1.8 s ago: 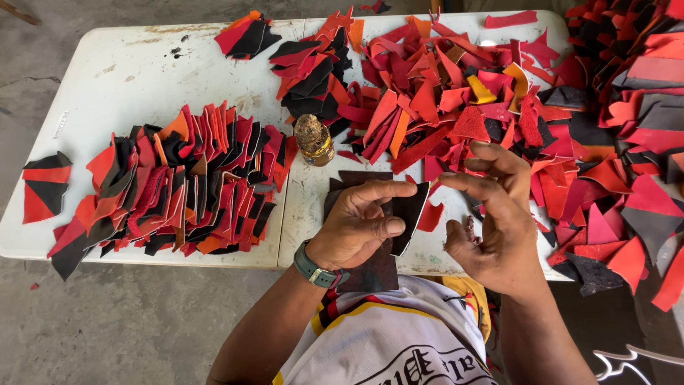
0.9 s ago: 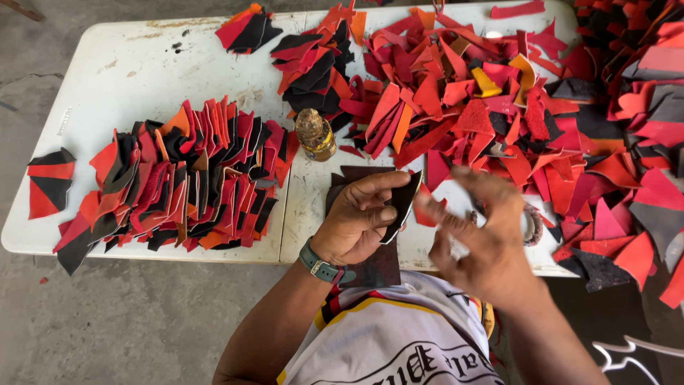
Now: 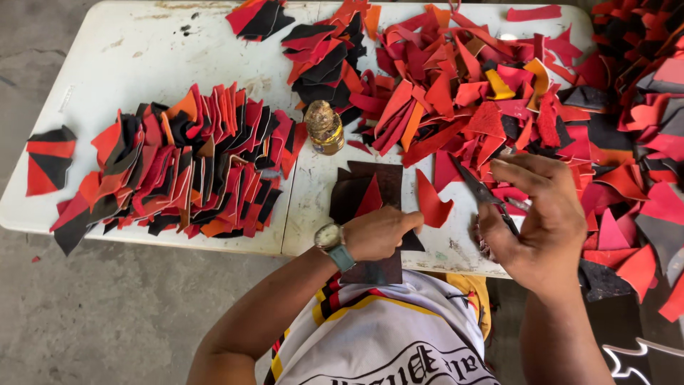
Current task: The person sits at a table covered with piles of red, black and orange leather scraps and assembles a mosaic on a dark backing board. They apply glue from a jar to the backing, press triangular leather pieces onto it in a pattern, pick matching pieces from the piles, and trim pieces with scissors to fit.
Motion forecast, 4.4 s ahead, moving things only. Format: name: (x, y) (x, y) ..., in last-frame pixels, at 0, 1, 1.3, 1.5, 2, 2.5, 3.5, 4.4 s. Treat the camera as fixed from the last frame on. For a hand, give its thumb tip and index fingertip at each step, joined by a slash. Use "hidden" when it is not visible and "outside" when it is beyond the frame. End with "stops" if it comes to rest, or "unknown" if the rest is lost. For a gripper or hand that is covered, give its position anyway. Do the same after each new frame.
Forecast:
small black triangular leather piece: (410, 240) (396, 234) (396, 234) (396, 234) (396, 234) (396, 234) (396, 234) (419, 185)
glue-crusted yellow jar lid: (322, 120) (251, 89) (251, 91) (252, 92) (261, 98) (322, 112) (313, 117) (318, 116)
left hand: (406, 244)/(419, 226) (262, 91)/(260, 86) (265, 94)/(261, 84) (263, 93)/(259, 84) (268, 99)/(264, 88) (340, 123)/(325, 99) (325, 133)/(311, 87) (411, 200)/(408, 163)
right hand: (485, 207)/(498, 171) (339, 151)/(326, 132) (350, 132)/(322, 120) (359, 126)/(325, 124) (374, 67)/(342, 29) (417, 160)/(445, 78) (409, 224)/(413, 161) (442, 194)/(477, 125)

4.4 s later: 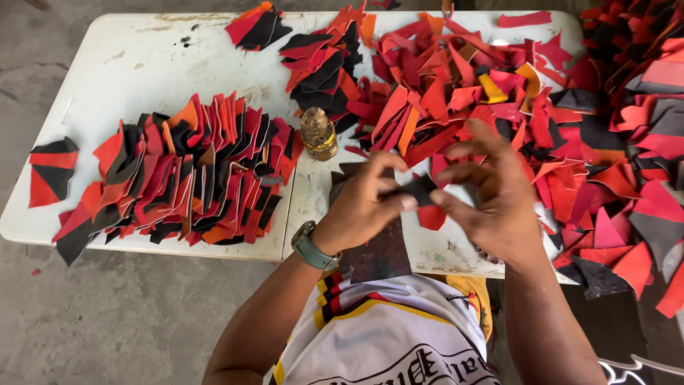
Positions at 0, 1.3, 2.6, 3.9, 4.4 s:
small black triangular leather piece: (418, 191) (420, 178) (416, 214) (400, 180) (386, 175)
left hand: (411, 206)/(408, 171) (411, 208)/(421, 169) (404, 232)/(421, 196) (408, 206)/(410, 164) (393, 199)/(391, 155)
right hand: (442, 200)/(473, 133) (446, 245)/(448, 190) (464, 217)/(467, 166) (438, 250)/(435, 205) (413, 281)/(398, 244)

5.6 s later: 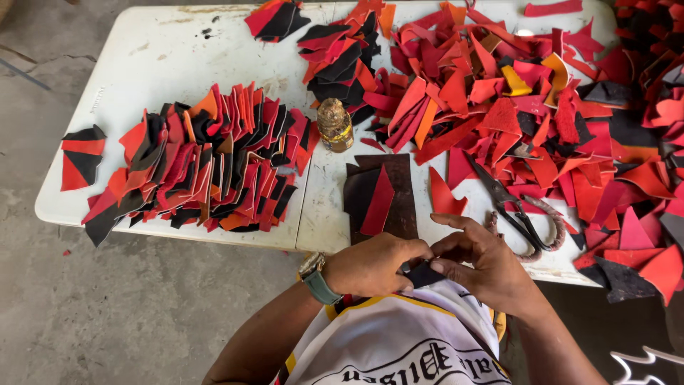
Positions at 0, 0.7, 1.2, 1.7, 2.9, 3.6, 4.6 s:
small black triangular leather piece: (423, 274) (443, 211) (428, 224) (429, 225) (445, 230) (561, 335) (445, 218)
joined black and red leather panel: (369, 198) (374, 199) (403, 179) (398, 193) (395, 196) (525, 301) (433, 197)
left hand: (410, 290)/(430, 261) (370, 203)/(357, 184) (395, 193)/(387, 162) (392, 198)/(390, 169) (390, 208)/(378, 181) (451, 292)/(441, 262) (409, 222)/(423, 195)
right hand: (436, 267)/(432, 216) (447, 222)/(446, 214) (441, 227)/(440, 201) (441, 228)/(435, 208) (447, 256)/(449, 240) (528, 347)/(524, 321) (460, 226)/(473, 219)

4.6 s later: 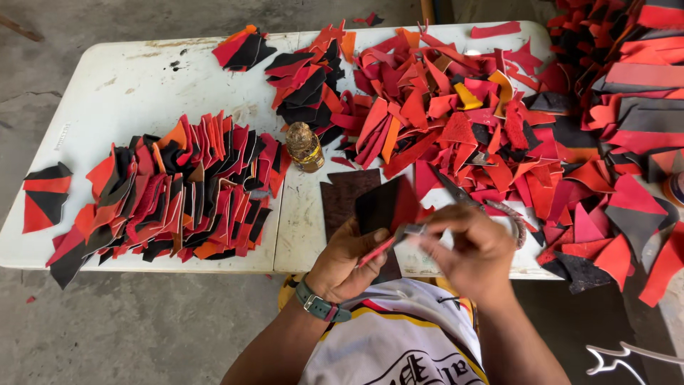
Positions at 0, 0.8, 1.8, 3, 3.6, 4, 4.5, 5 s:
small black triangular leather piece: (410, 230) (409, 235) (525, 377) (383, 256) (387, 244) (389, 240) (391, 240) (391, 234)
joined black and red leather panel: (387, 212) (385, 206) (360, 213) (359, 221) (359, 214) (361, 208) (359, 206) (364, 202)
left hand: (378, 237)/(389, 209) (373, 208)/(375, 193) (366, 221)/(370, 194) (366, 218)/(357, 205) (358, 227)/(361, 197) (367, 220)/(365, 191) stops
right hand: (425, 236)/(436, 229) (422, 237)/(415, 228) outside/(499, 384) (400, 231)/(396, 245) (398, 218)/(394, 232) (396, 220)/(393, 229) (396, 221)/(398, 230) (393, 215)/(393, 222)

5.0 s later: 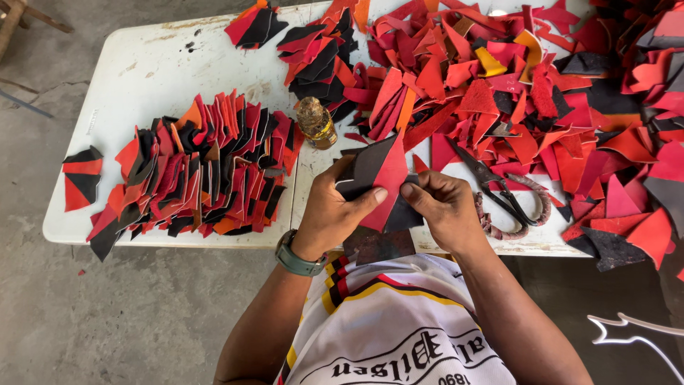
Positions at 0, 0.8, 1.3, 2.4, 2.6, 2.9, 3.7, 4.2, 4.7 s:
small black triangular leather piece: (404, 209) (413, 188) (407, 181) (420, 171) (423, 169) (430, 169) (423, 169) (422, 182) (420, 186)
joined black and red leather panel: (375, 175) (371, 155) (376, 154) (379, 145) (379, 145) (384, 145) (383, 145) (391, 154) (391, 146)
left hand: (381, 194)/(376, 168) (387, 183)/(388, 167) (391, 179)/(389, 168) (397, 187)/(394, 179) (400, 185)/(398, 167) (399, 195)/(399, 167) (401, 176)/(399, 168) (405, 171)/(405, 161) (406, 165)/(405, 159)
right hand: (406, 189)/(406, 197) (416, 191)/(403, 170) (409, 184)/(404, 172) (412, 194)/(410, 169) (413, 199)/(414, 163) (417, 201)/(418, 166) (408, 189)/(411, 186) (417, 173)/(419, 174) (436, 158)/(424, 160)

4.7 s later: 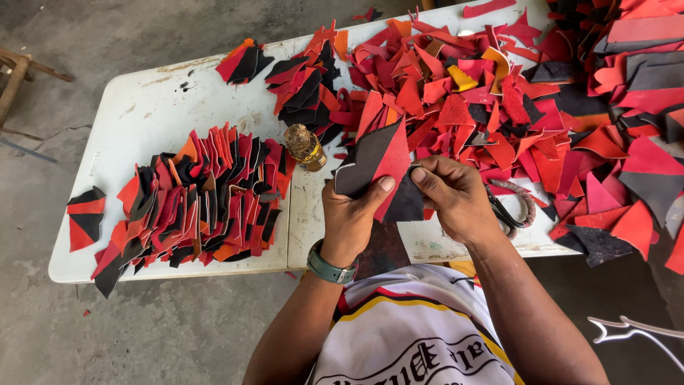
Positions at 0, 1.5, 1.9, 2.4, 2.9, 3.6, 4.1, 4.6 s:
small black triangular leather piece: (406, 199) (380, 212) (383, 213) (386, 215) (391, 202) (411, 208) (426, 185) (427, 181)
joined black and red leather panel: (375, 164) (359, 193) (360, 196) (361, 199) (361, 208) (371, 206) (391, 168) (388, 164)
left hand: (390, 181)/(388, 175) (350, 191)/(353, 191) (339, 193)/(344, 191) (341, 197)/(342, 195) (338, 216)/(328, 206) (346, 202)/(342, 186) (399, 172)/(392, 161) (404, 175)/(391, 153)

